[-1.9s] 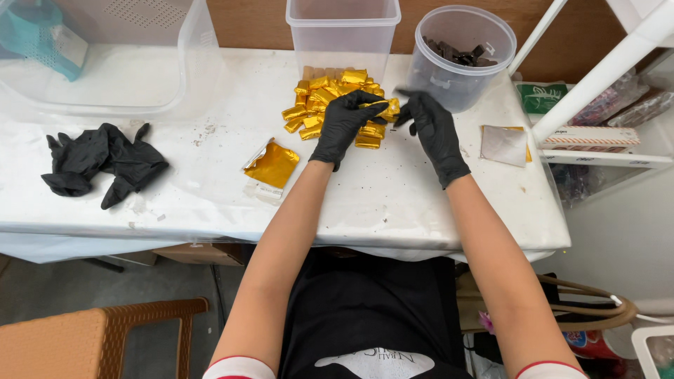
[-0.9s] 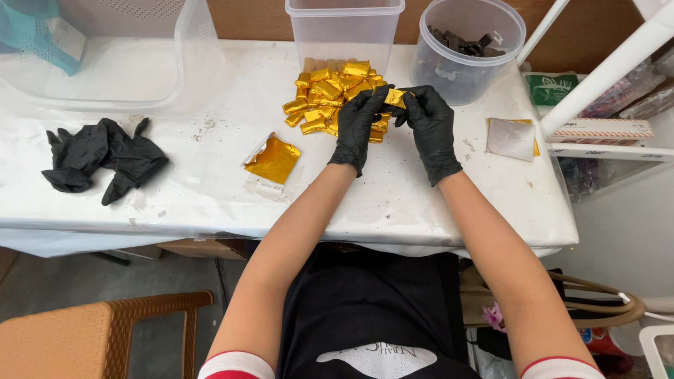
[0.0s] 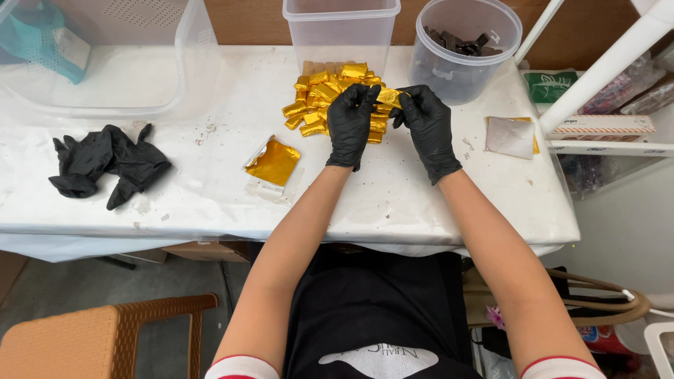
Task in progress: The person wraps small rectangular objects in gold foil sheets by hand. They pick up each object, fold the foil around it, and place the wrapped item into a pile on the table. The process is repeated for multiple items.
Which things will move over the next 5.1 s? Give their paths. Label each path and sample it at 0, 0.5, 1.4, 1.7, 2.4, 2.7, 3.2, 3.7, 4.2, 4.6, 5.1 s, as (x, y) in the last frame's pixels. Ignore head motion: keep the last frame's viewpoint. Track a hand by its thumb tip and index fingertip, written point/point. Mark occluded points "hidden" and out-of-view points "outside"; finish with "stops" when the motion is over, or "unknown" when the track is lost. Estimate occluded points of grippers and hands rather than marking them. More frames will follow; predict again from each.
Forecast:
gold-wrapped chocolate piece: (390, 98) (391, 100) (394, 103) (394, 103) (396, 104) (396, 103) (399, 106) (401, 94) (401, 95) (404, 92) (401, 103)
left hand: (378, 86)/(374, 94) (383, 89)/(376, 94) (381, 95)/(378, 93) (375, 103)/(381, 97) (384, 97)/(384, 108) (383, 96)/(379, 108) (393, 111)/(388, 100) (370, 78)/(373, 66) (388, 91)/(393, 90) (391, 94)/(399, 70) (393, 108)/(387, 103)
right hand: (401, 93)/(398, 94) (402, 93)/(398, 95) (407, 95)/(404, 96) (405, 97)/(404, 99) (405, 97)/(402, 96) (407, 96)/(405, 97) (411, 99)/(408, 101) (416, 94)/(412, 94) (412, 93)/(410, 95) (416, 91)/(416, 96) (413, 100)/(412, 102)

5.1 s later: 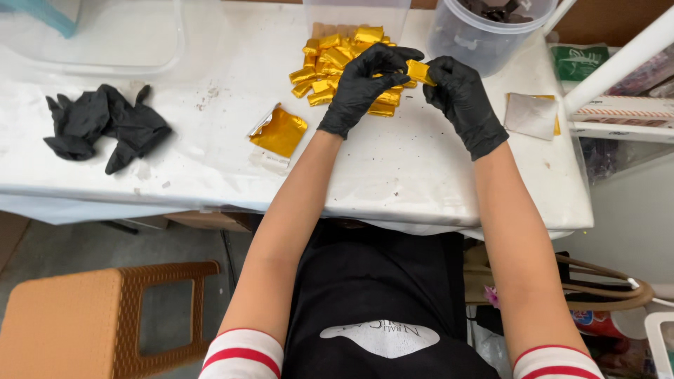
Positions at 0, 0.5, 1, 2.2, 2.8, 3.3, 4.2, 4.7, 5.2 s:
gold-wrapped chocolate piece: (418, 72) (412, 73) (425, 54) (412, 67) (426, 51) (405, 71) (374, 39) hidden hidden
left hand: (409, 77)/(403, 70) (403, 73)/(397, 68) (402, 55)/(413, 48) (410, 72)/(403, 41) (390, 57)/(395, 30) (401, 60)/(397, 51) (295, 96)/(282, 76) (275, 115)/(269, 96) (269, 112)/(264, 94)
right hand: (430, 69)/(429, 72) (423, 73)/(421, 75) (438, 55)/(433, 54) (411, 72)/(412, 76) (426, 52)/(432, 44) (402, 83)/(421, 44) (364, 34)/(368, 30) (291, 129)/(292, 111) (304, 106)/(301, 98)

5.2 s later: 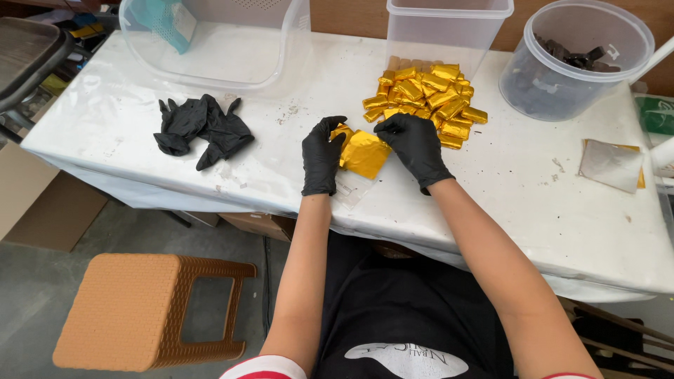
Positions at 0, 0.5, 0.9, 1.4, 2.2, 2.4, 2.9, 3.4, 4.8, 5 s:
gold foil sheet with silver back: (364, 154) (366, 152) (377, 141) (530, 113) (511, 110) (515, 119) (515, 117) (504, 110) (520, 115) (527, 116)
left hand: (343, 135)/(342, 118) (344, 135)/(342, 118) (342, 134)/(340, 119) (404, 108)/(399, 100) (490, 110)/(470, 113) (502, 115)/(485, 113) (495, 111)/(479, 111) (486, 106)/(470, 102) (497, 104)/(478, 122) (512, 111)/(495, 124)
right hand: (379, 133)/(378, 126) (375, 150)/(381, 134) (388, 128)/(390, 121) (513, 119)/(511, 107) (542, 107)/(531, 108) (508, 120)/(514, 124) (510, 136)/(514, 126) (506, 142)/(507, 137) (544, 97)/(551, 86) (599, 23)/(610, 10)

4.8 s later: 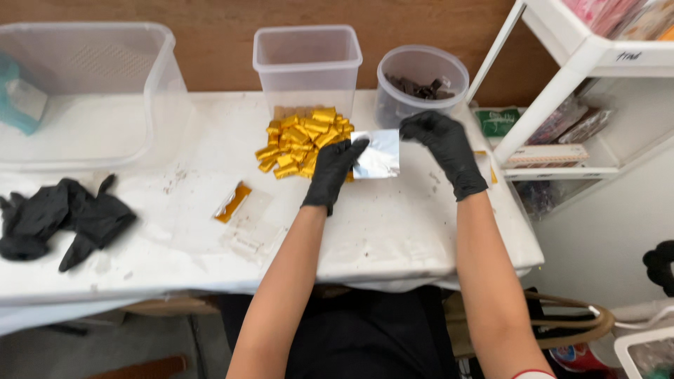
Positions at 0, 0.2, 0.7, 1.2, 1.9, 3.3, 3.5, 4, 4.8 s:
gold foil sheet with silver back: (376, 154) (384, 158) (389, 167) (381, 165) (373, 157) (367, 155) (367, 158) stops
dark chocolate piece: hidden hidden hidden (426, 68) (375, 150) (367, 155) (366, 159) (363, 159) (368, 158)
left hand: (367, 141)/(358, 158) (381, 145)/(372, 157) (385, 152)/(374, 167) (374, 154)/(369, 158) (366, 143)/(360, 158) (377, 150)/(359, 160) (373, 155)/(353, 163) (368, 159)/(360, 148) (358, 134)/(362, 142)
right hand: (400, 130)/(403, 120) (423, 68)/(426, 58) (411, 92)/(408, 79) (416, 69)/(429, 67) (384, 161)/(384, 147) (372, 156)/(382, 151) (363, 159)/(371, 150) (373, 161)/(377, 151) (379, 156)/(384, 147)

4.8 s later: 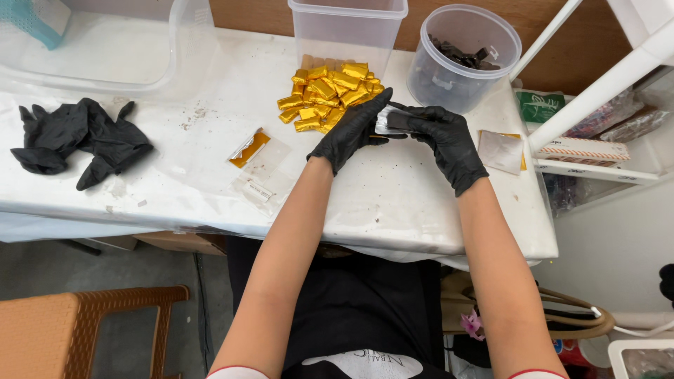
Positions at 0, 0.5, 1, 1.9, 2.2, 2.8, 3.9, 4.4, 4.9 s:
gold foil sheet with silver back: (392, 121) (387, 125) (392, 127) (395, 114) (400, 110) (399, 113) (391, 117) (395, 116) (397, 114)
left hand: (393, 91)/(394, 102) (398, 98)/(389, 106) (393, 108)/(389, 109) (377, 95)/(374, 92) (383, 100)/(384, 89) (388, 114)/(387, 98) (389, 120)/(385, 105) (396, 120)/(393, 108) (409, 130)/(405, 103)
right hand: (409, 121)/(416, 111) (400, 122)/(407, 113) (417, 105)/(410, 115) (410, 116)/(420, 109) (414, 114)/(423, 104) (412, 116)/(424, 106) (407, 141)/(427, 96) (406, 122)/(411, 112) (410, 116)/(421, 111)

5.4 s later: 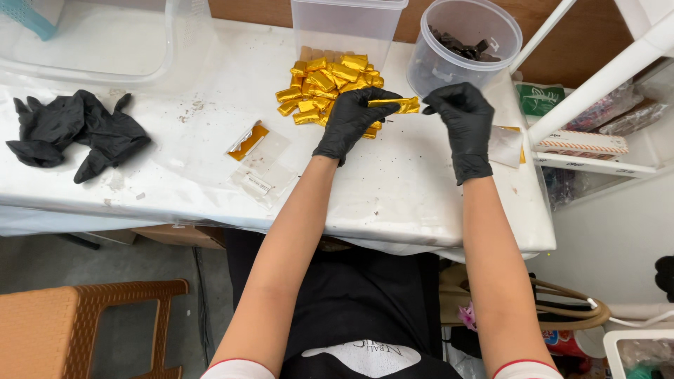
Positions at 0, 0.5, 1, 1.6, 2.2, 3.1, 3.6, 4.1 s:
left hand: (401, 109)/(396, 95) (404, 113)/(400, 102) (401, 112)/(398, 103) (402, 114)/(401, 104) (405, 113)/(398, 101) (391, 91)/(387, 107) (393, 92)/(381, 107) (399, 88)/(388, 78)
right hand: (427, 95)/(435, 92) (404, 115)/(407, 116) (411, 120)/(416, 127) (414, 105)/(415, 123) (400, 108)/(402, 131) (423, 95)/(416, 116) (420, 104)/(415, 111) (424, 107)/(417, 115)

